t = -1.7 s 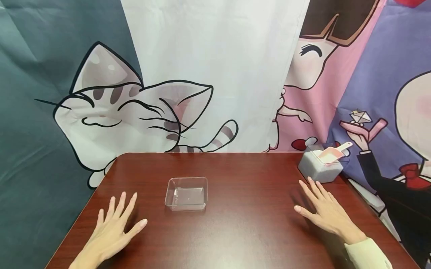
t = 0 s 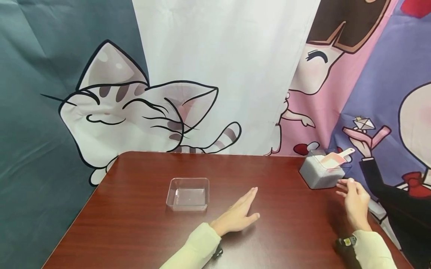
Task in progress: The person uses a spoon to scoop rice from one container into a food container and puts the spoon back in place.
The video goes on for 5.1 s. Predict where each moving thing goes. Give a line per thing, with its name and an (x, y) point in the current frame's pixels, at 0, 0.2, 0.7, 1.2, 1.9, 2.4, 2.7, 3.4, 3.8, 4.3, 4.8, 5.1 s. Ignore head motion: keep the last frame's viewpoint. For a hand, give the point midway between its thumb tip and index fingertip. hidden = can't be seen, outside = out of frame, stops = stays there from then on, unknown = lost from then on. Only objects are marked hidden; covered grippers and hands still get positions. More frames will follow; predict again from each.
tall clear rice container: (321, 171) (321, 171) (321, 171) (322, 171) (306, 180) (294, 187) (288, 189) (263, 196) (258, 197) stops
left hand: (258, 202) (266, 199) (278, 193) (281, 189) (284, 188) (285, 183) (277, 184) (251, 189) (244, 191) (239, 195) stops
right hand: (348, 181) (357, 177) (352, 166) (346, 167) (333, 176) (316, 181) (309, 183) (287, 189) (279, 188) (275, 189) stops

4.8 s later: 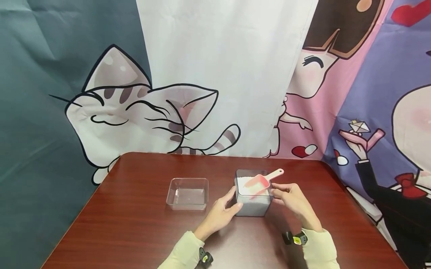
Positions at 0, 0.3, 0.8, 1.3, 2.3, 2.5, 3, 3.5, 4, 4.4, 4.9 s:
pink plastic scoop: (263, 182) (263, 182) (263, 182) (263, 182) (264, 185) (255, 183) (245, 178) (240, 176) (242, 181) (242, 182) (245, 183)
left hand: (237, 196) (238, 193) (249, 178) (272, 179) (278, 171) (272, 166) (245, 158) (230, 159) (237, 165) (236, 170) (240, 175)

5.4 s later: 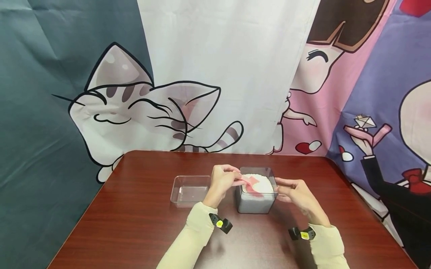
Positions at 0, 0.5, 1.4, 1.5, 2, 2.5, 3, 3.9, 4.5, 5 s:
pink plastic scoop: (249, 182) (250, 181) (246, 180) (247, 180) (245, 176) (227, 175) (202, 176) (185, 183) (187, 184) (191, 184)
left hand: (241, 175) (236, 174) (227, 176) (227, 176) (224, 171) (207, 172) (180, 174) (165, 174) (175, 170) (180, 171)

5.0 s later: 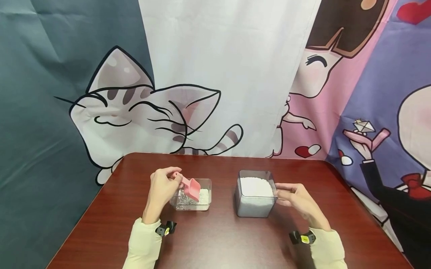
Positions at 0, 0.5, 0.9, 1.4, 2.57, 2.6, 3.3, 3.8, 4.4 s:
pink plastic scoop: (190, 187) (219, 179) (237, 175) (246, 179) (254, 186) (254, 186) (252, 186) (250, 185) (249, 182)
left hand: (179, 173) (200, 169) (221, 162) (239, 162) (251, 176) (251, 176) (245, 179) (237, 178) (231, 176)

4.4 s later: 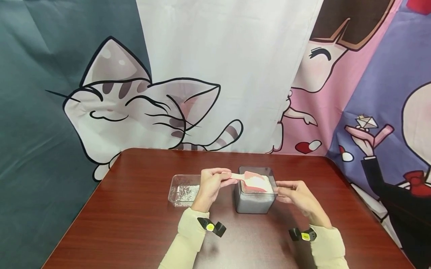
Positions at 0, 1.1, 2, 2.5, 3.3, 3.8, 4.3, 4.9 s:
pink plastic scoop: (249, 180) (214, 167) (182, 174) (182, 178) (184, 178) (195, 173) (215, 169) (236, 171)
left hand: (231, 173) (192, 163) (160, 167) (162, 169) (169, 167) (177, 164) (194, 163) (225, 159)

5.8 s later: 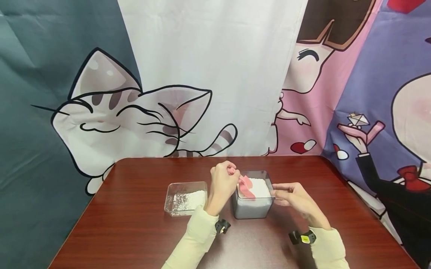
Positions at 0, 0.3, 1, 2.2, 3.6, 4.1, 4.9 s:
pink plastic scoop: (243, 184) (247, 188) (248, 189) (247, 185) (178, 178) (165, 184) (163, 189)
left hand: (237, 171) (240, 179) (242, 181) (227, 179) (153, 177) (140, 182) (141, 181)

